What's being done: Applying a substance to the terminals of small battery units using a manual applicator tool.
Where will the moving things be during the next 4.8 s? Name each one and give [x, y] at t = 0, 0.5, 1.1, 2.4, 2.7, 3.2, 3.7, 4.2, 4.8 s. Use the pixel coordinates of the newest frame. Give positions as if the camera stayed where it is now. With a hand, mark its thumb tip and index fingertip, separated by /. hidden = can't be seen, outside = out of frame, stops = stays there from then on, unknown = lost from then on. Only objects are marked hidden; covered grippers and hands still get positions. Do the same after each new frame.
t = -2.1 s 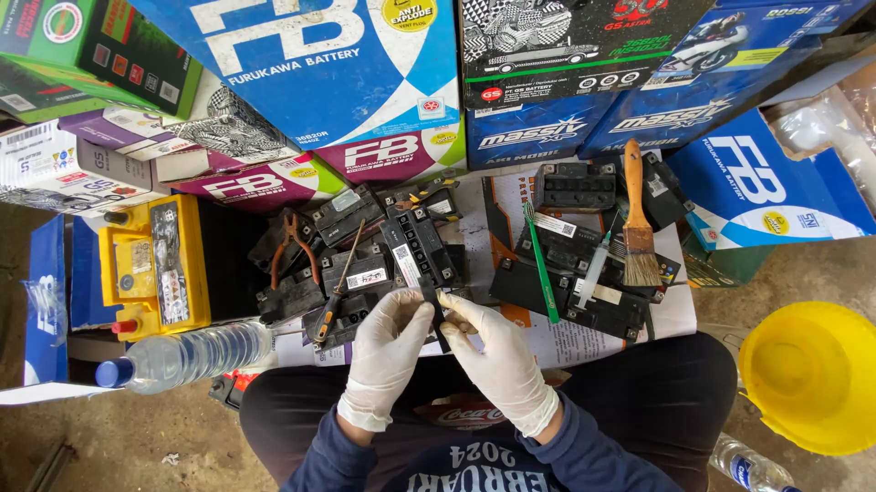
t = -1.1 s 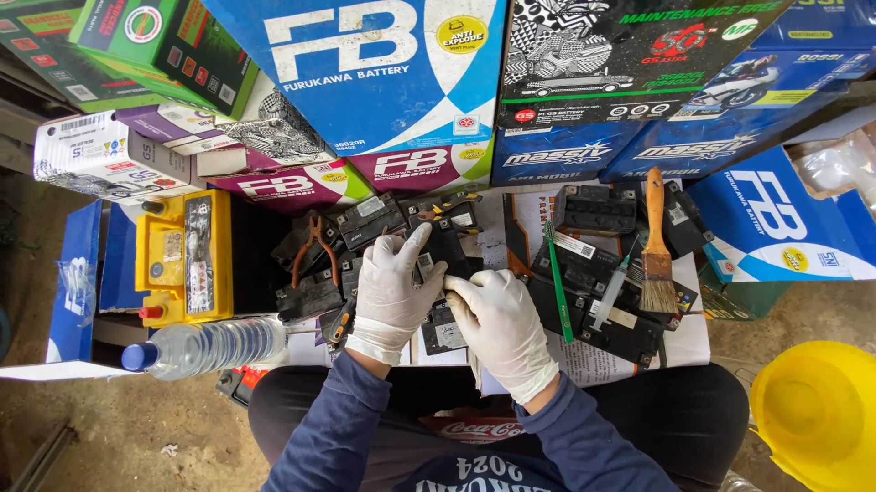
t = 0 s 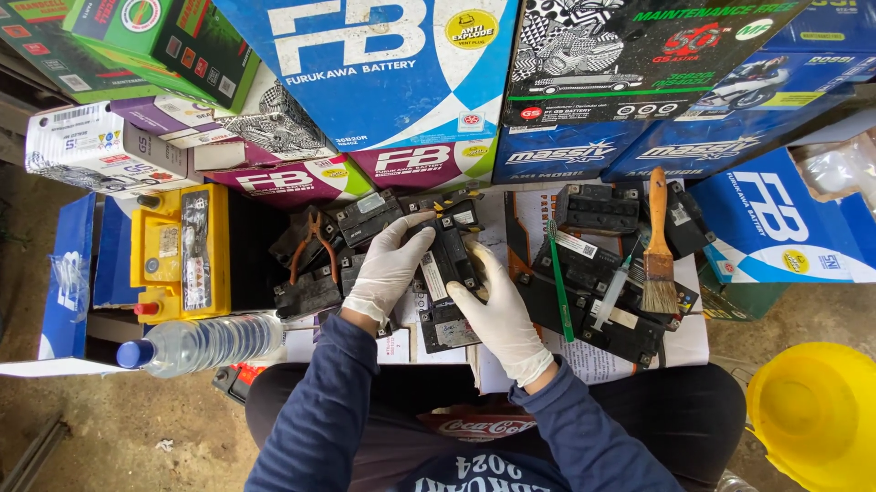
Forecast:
narrow black plastic battery cap strip: [450, 257] [454, 256] [454, 251] [449, 262] [449, 259] [457, 246] [430, 247] [434, 251] [443, 263]
left hand: [442, 230]/[441, 212] [445, 238]/[443, 211] [448, 235]/[447, 210] [426, 238]/[429, 212] [416, 232]/[411, 224] [462, 297]/[455, 293] [425, 269]/[413, 239] [422, 253]/[413, 218] [430, 226]/[431, 219]
right hand: [449, 283]/[470, 241] [448, 281]/[470, 238] [443, 258]/[466, 222] [445, 302]/[468, 251] [455, 298]/[470, 257] [463, 261]/[465, 229] [439, 262]/[439, 237] [441, 264]/[440, 242] [443, 296]/[453, 256]

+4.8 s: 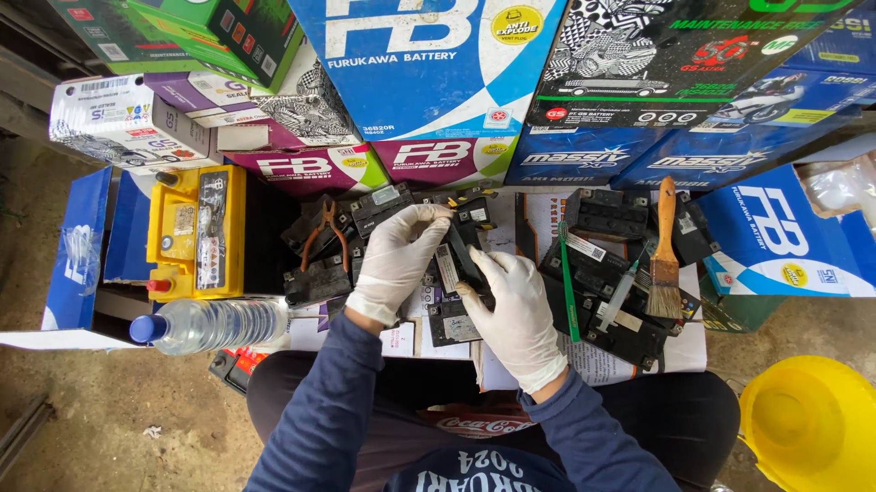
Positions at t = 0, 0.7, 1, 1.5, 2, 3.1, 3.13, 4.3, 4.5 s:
narrow black plastic battery cap strip: [461, 254] [464, 281] [469, 290] [470, 284] [468, 260] [457, 247] [457, 247] [464, 254] [463, 254]
left hand: [450, 218]/[451, 211] [428, 274]/[437, 240] [443, 285]/[438, 248] [440, 276]/[433, 238] [452, 253]/[447, 220] [440, 243]/[448, 211] [439, 243]/[448, 211] [459, 219]/[458, 210] [458, 218]/[457, 209]
right hand: [460, 287]/[472, 248] [478, 299]/[476, 285] [474, 314]/[493, 288] [479, 299]/[492, 280] [474, 286]/[485, 256] [457, 260]/[456, 248] [456, 260]/[457, 247] [462, 274]/[493, 232] [456, 276]/[487, 247]

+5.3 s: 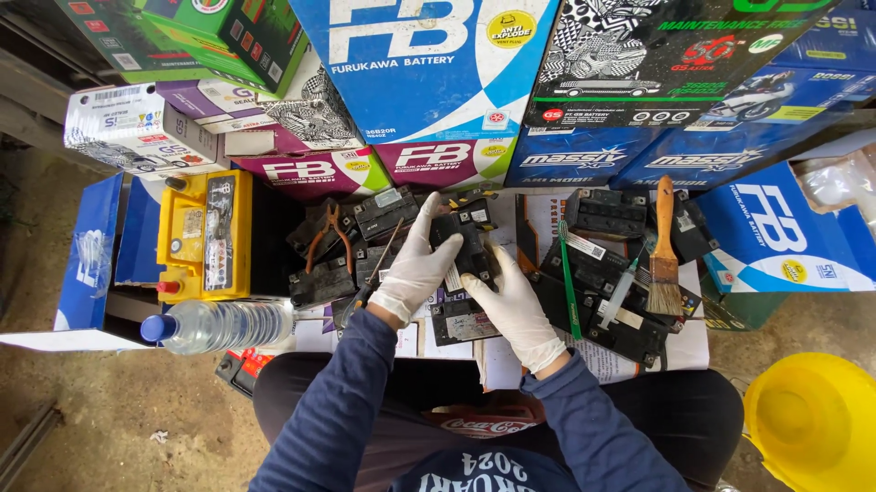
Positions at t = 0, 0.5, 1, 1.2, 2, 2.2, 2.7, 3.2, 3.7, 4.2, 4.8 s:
small black battery with white QR label: [461, 250] [457, 252] [448, 254] [448, 253] [449, 254] [449, 254] [451, 259] [465, 262] stops
narrow black plastic battery cap strip: [468, 249] [463, 248] [460, 251] [461, 253] [461, 253] [461, 254] [460, 263] [471, 267] [469, 274] stops
left hand: [459, 235]/[437, 191] [457, 248]/[430, 194] [465, 267]/[411, 222] [473, 282]/[421, 235] [465, 274]/[422, 227] [463, 274]/[419, 230] [452, 276]/[443, 222] [456, 274]/[423, 236] [451, 284]/[425, 269] [449, 283]/[430, 257] [446, 278]/[424, 248]
right hand: [457, 276]/[480, 239] [455, 275]/[486, 235] [438, 215]/[433, 206] [437, 214]/[437, 205] [443, 215]/[438, 207] [447, 211]/[439, 210] [479, 217]/[472, 214] [488, 239]/[488, 208] [480, 232]/[465, 232] [480, 230]/[470, 232] [489, 236]/[484, 232]

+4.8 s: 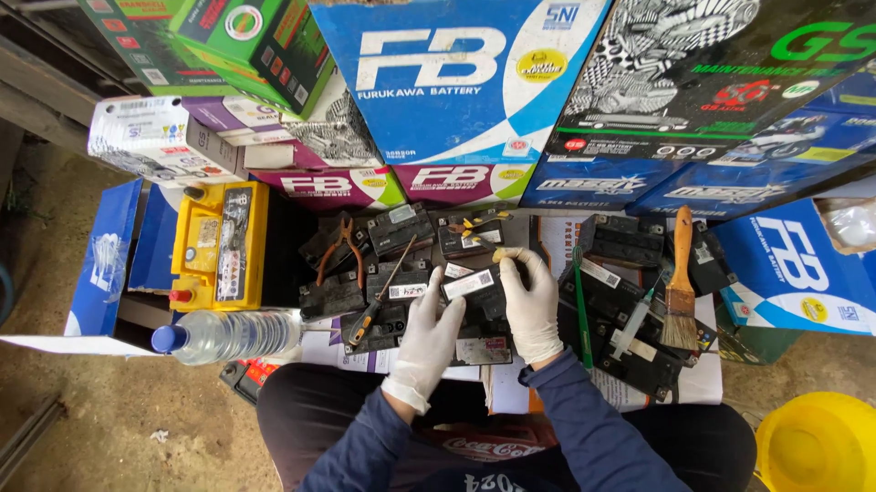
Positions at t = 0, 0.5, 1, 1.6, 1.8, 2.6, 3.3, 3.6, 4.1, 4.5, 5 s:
left hand: [459, 301]/[438, 268] [466, 295]/[459, 265] [468, 294]/[460, 265] [458, 296]/[456, 266] [456, 295]/[454, 268] [501, 329]/[492, 292] [489, 321]/[495, 291] [489, 323]/[496, 291] [484, 301]/[471, 264] [481, 286]/[464, 259] [463, 289]/[467, 259]
right hand: [505, 260]/[500, 257] [514, 274]/[500, 250] [514, 280]/[502, 250] [515, 280]/[504, 250] [516, 283]/[504, 252] [518, 304]/[518, 271] [529, 304]/[515, 272] [519, 272]/[519, 244] [512, 275]/[508, 250] [492, 286]/[497, 253] [492, 282]/[494, 255]

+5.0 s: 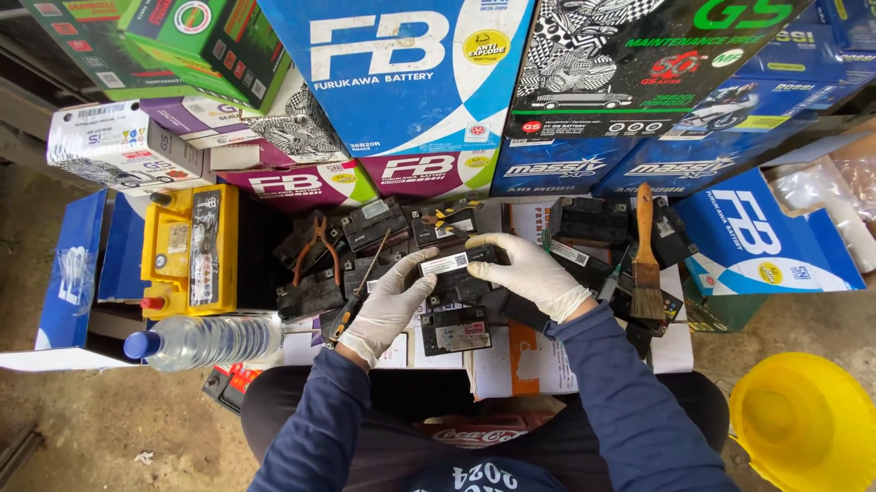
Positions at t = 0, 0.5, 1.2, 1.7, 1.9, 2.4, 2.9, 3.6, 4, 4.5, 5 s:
left hand: [437, 277]/[439, 248] [438, 279]/[439, 249] [434, 283]/[433, 248] [423, 287]/[427, 248] [434, 286]/[433, 252] [456, 277]/[447, 254] [476, 274]/[463, 245] [506, 265]/[495, 236] [490, 285]/[487, 247] [473, 320]/[463, 279] [477, 327]/[465, 279]
right hand: [463, 266]/[465, 241] [477, 258]/[470, 234] [437, 250]/[439, 237] [444, 248]/[447, 243] [442, 249]/[448, 244] [443, 250]/[443, 224] [491, 222]/[477, 199] [498, 227]/[503, 217] [506, 283]/[507, 246] [492, 298]/[479, 258] [489, 310]/[480, 265]

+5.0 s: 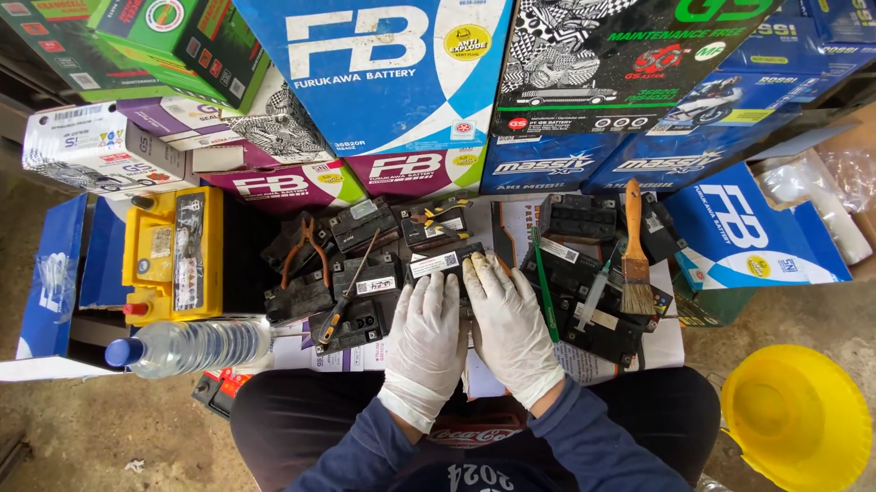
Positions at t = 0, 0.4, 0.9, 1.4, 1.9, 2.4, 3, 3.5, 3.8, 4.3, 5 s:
left hand: [466, 324]/[452, 276] [452, 330]/[436, 282] [427, 300]/[403, 263] [420, 278]/[417, 256] stops
right hand: [477, 307]/[467, 261] [467, 315]/[458, 264] [475, 313]/[458, 265] [462, 325]/[453, 268] [456, 321]/[454, 262] [459, 325]/[451, 268] [458, 318]/[454, 264] [449, 331]/[440, 278] [444, 337]/[436, 281] [458, 316]/[451, 261] [459, 311]/[456, 260]

